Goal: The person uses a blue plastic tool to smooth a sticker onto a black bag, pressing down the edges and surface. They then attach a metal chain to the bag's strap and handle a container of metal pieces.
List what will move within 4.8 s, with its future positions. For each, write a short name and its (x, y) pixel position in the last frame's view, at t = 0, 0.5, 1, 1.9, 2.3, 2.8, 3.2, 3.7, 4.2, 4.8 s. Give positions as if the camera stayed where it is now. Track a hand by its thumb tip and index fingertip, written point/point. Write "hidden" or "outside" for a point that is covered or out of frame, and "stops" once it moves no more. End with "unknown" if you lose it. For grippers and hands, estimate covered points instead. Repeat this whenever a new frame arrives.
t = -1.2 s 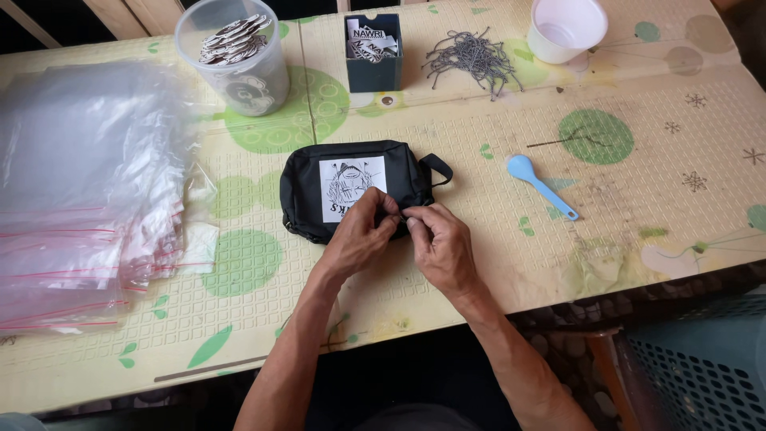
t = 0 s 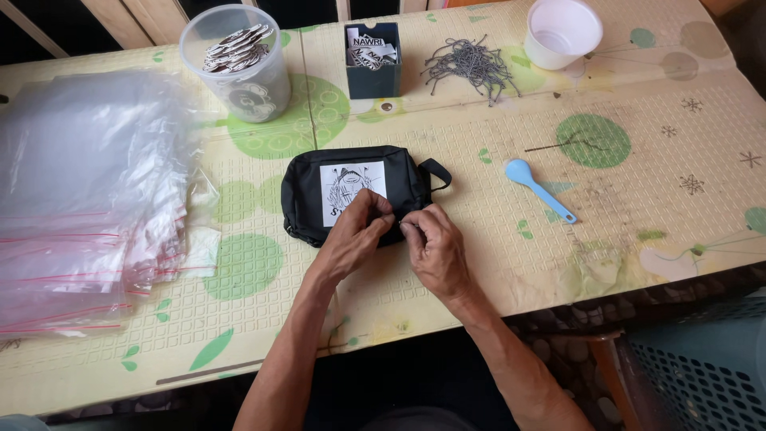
short metal ball chain: (399, 221) (401, 222) (401, 222) (403, 224) (424, 231) (422, 230) (423, 231) (422, 230) (424, 228) (427, 226)
black-and-white printed hang tag: hidden hidden hidden hidden hidden hidden hidden (207, 28) (310, 107) (389, 215)
left hand: (389, 219)/(389, 214) (397, 223)/(393, 212) (395, 222)/(391, 212) (378, 191)/(372, 187) (250, 63)/(244, 51) (223, 41)/(224, 17) (221, 35)/(224, 36) (183, 34)/(190, 21) (294, 124)/(292, 122) (379, 227)/(372, 241)

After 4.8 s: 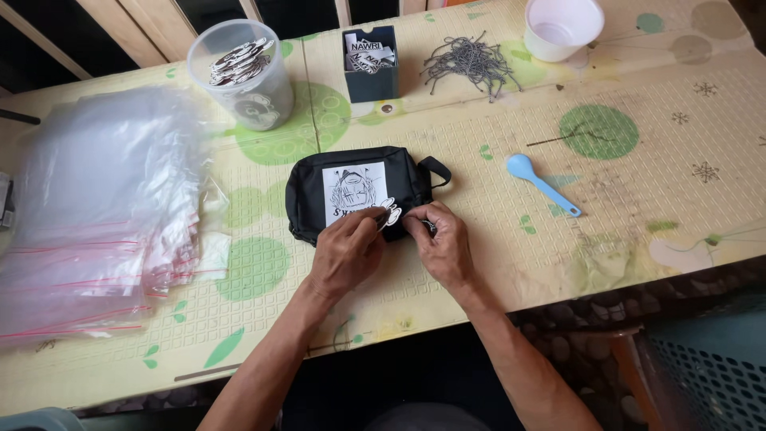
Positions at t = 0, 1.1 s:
left hand: (378, 227)/(371, 241) (398, 224)/(394, 216)

